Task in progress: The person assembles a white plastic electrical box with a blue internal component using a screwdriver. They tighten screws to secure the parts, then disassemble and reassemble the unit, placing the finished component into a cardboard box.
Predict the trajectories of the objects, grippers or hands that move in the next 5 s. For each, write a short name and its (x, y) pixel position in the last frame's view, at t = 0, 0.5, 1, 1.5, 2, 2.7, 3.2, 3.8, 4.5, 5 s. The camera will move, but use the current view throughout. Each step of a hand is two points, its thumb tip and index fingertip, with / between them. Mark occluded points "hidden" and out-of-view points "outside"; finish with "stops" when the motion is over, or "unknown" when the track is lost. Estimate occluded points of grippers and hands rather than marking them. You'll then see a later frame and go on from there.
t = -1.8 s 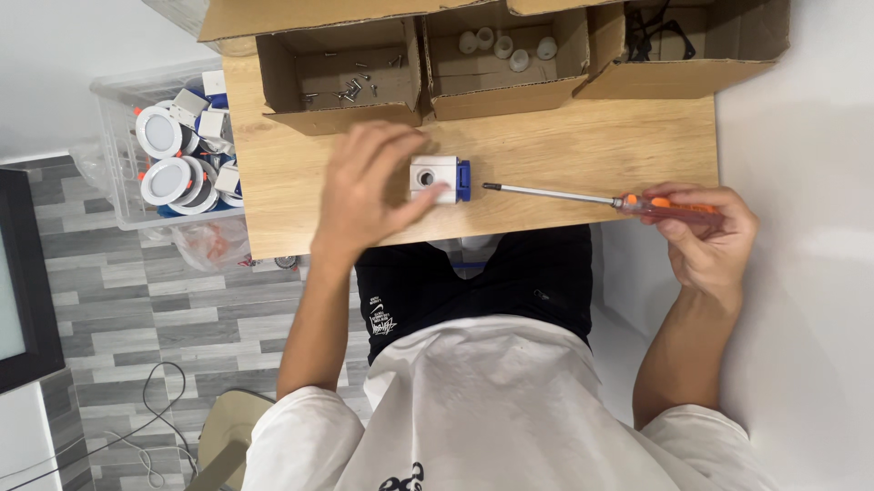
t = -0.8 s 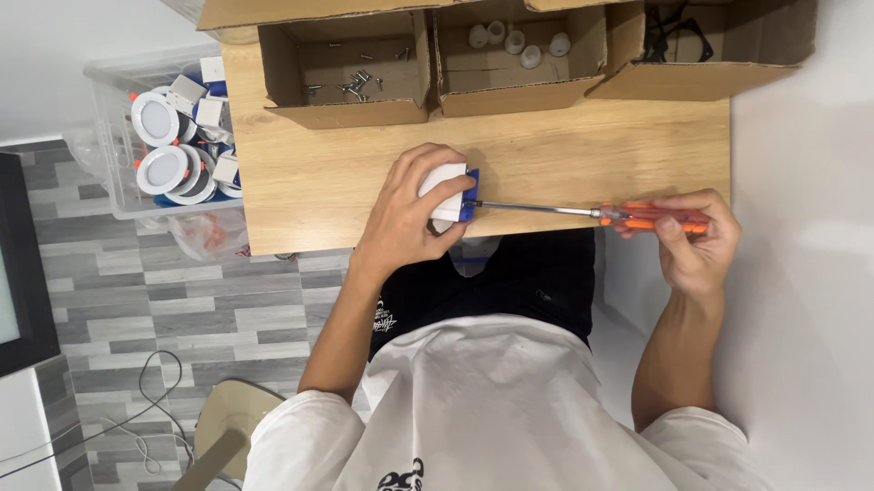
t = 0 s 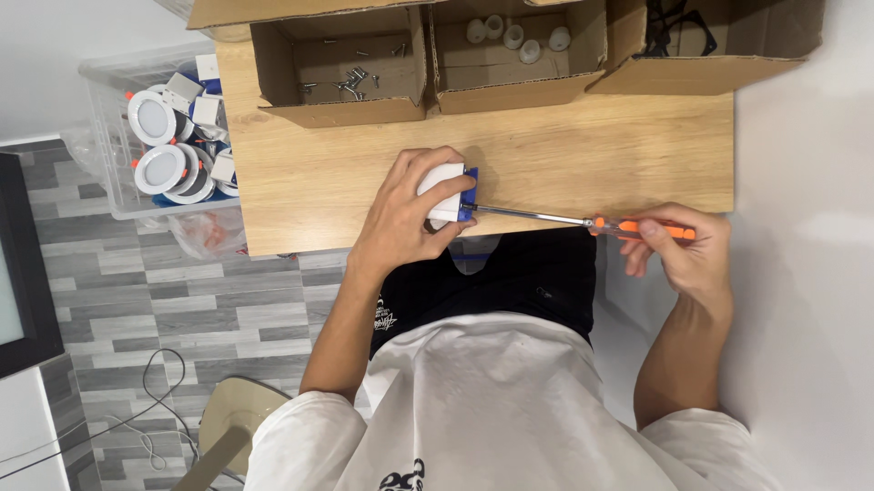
left hand: (477, 214)/(471, 184) (474, 212)/(470, 183) (474, 212)/(470, 183) (472, 213)/(468, 181) (473, 212)/(468, 182) (474, 212)/(468, 181) (473, 211)/(468, 180) (473, 218)/(468, 181) (461, 208)/(467, 181) (461, 206)/(466, 181)
right hand: (642, 221)/(632, 227) (620, 250)/(634, 217) (630, 227)/(643, 208) (631, 223)/(633, 211) (637, 208)/(627, 205) (634, 215)/(627, 214) (620, 248)/(637, 198) (620, 232)/(646, 210) (651, 223)/(640, 198) (629, 235)/(651, 216)

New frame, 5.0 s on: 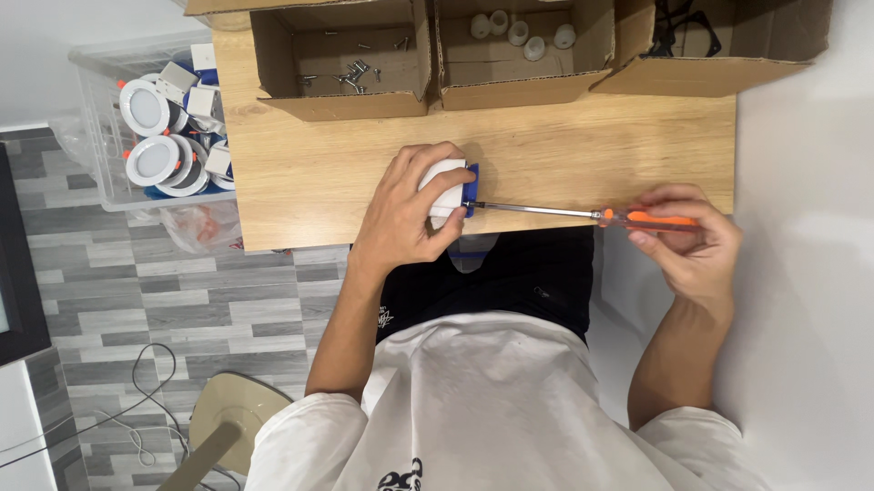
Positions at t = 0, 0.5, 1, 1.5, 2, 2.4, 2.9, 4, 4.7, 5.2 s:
orange-handled screwdriver: (599, 215) (599, 218) (597, 223) (610, 228) (607, 229) (626, 220) (630, 210) (610, 221) (601, 225) (600, 224)
small silver screw: (468, 205) (468, 205) (468, 205) (479, 215) (471, 224) (358, 75) hidden hidden hidden hidden
left hand: (463, 203)/(468, 178) (461, 205)/(468, 178) (463, 207)/(466, 170) (432, 252)/(434, 210) (459, 224)/(463, 222) (348, 79)/(350, 79) (473, 216)/(449, 155) (483, 222)/(449, 207) (485, 223)/(451, 202) (484, 225)/(451, 200)
right hand: (631, 235)/(653, 216) (642, 229)/(659, 214) (629, 239)/(645, 224) (652, 251)/(674, 245) (648, 250)/(671, 245) (669, 241)/(690, 238) (698, 222)/(703, 202) (678, 224)/(678, 215) (662, 218)/(657, 219) (646, 237)/(653, 217)

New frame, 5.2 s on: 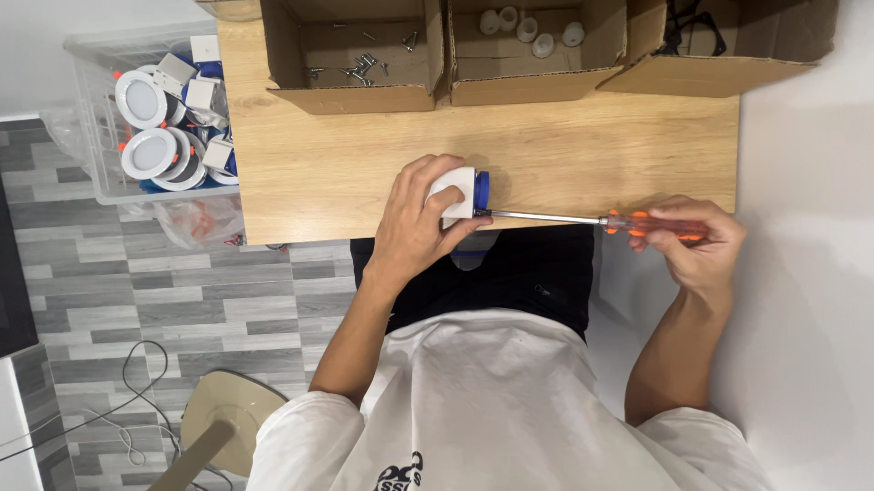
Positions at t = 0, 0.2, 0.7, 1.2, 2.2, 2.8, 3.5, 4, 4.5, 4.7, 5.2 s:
left hand: (490, 219)/(458, 194) (490, 219)/(458, 193) (491, 217)/(457, 192) (491, 217)/(457, 193) (491, 217)/(457, 193) (490, 216)/(456, 192) (491, 214)/(457, 192) (472, 209)/(480, 187) stops
right hand: (649, 233)/(656, 214) (642, 238)/(661, 221) (652, 215)/(649, 200) (642, 239)/(671, 215) (657, 202)/(650, 201) (657, 211)/(638, 200) (655, 205)/(638, 205) (637, 230)/(659, 204) (649, 224)/(664, 208) (639, 234)/(663, 208) (649, 227)/(657, 210)

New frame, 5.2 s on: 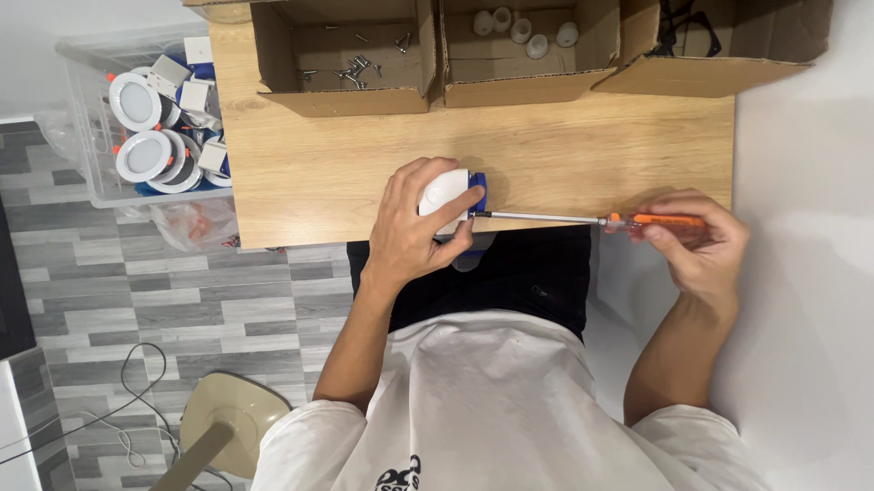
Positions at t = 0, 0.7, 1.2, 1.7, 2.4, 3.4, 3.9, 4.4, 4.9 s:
orange-handled screwdriver: (601, 221) (603, 224) (600, 224) (607, 221) (603, 218) (607, 220) (616, 229) (631, 237) (612, 179)
left hand: (465, 212)/(478, 190) (468, 212)/(478, 187) (470, 213)/(475, 187) (471, 212)/(477, 188) (471, 211)/(475, 188) (468, 210)/(476, 192) (477, 210)/(476, 195) (481, 225)/(478, 224) (366, 56)/(354, 63)
right hand: (646, 229)/(654, 211) (646, 229)/(656, 211) (658, 209)/(646, 205) (642, 238)/(670, 217) (642, 232)/(665, 212) (648, 238)/(668, 221) (666, 245)/(678, 239) (688, 256)/(702, 254) (649, 199)/(663, 200)

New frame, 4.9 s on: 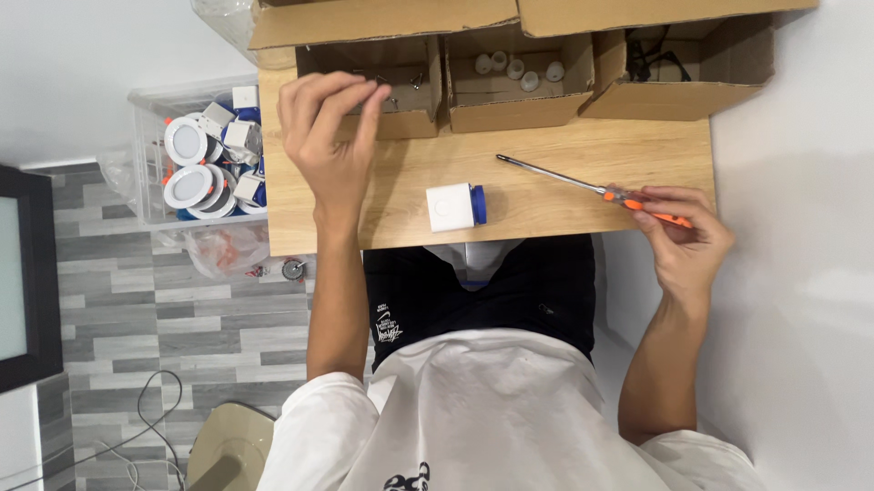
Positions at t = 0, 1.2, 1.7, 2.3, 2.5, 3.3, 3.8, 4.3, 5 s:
orange-handled screwdriver: (601, 191) (580, 183) (574, 181) (614, 204) (623, 204) (611, 236) (606, 247) (602, 251) (593, 246)
left hand: (385, 82)/(375, 86) (469, 428)/(474, 480) (400, 381)/(418, 397) (453, 201)/(447, 175) (489, 230)/(458, 179) (480, 233)/(467, 216) (480, 234)/(484, 217) stops
right hand: (636, 207)/(647, 206) (607, 202)/(617, 201) (605, 202)/(608, 202) (680, 213)/(683, 203) (688, 222)/(694, 211) (681, 239)/(682, 233) (672, 254)/(673, 246) (665, 255)/(662, 246) (652, 258)/(645, 225)

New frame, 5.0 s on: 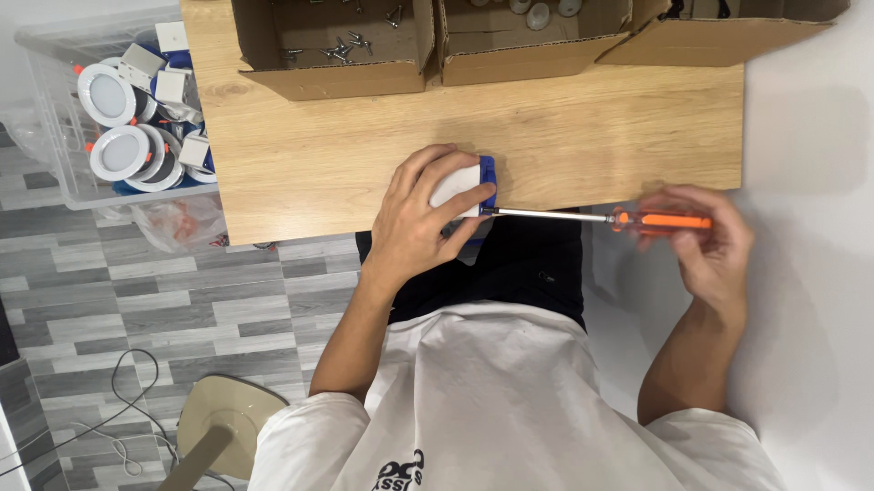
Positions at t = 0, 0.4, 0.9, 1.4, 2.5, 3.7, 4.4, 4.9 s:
right hand: (679, 233)/(668, 193) (658, 238)/(677, 212) (672, 211)/(668, 208) (680, 208)/(657, 204) (655, 237)/(678, 216) (664, 234)/(668, 222) (665, 243)/(674, 224) (673, 214)/(660, 215)

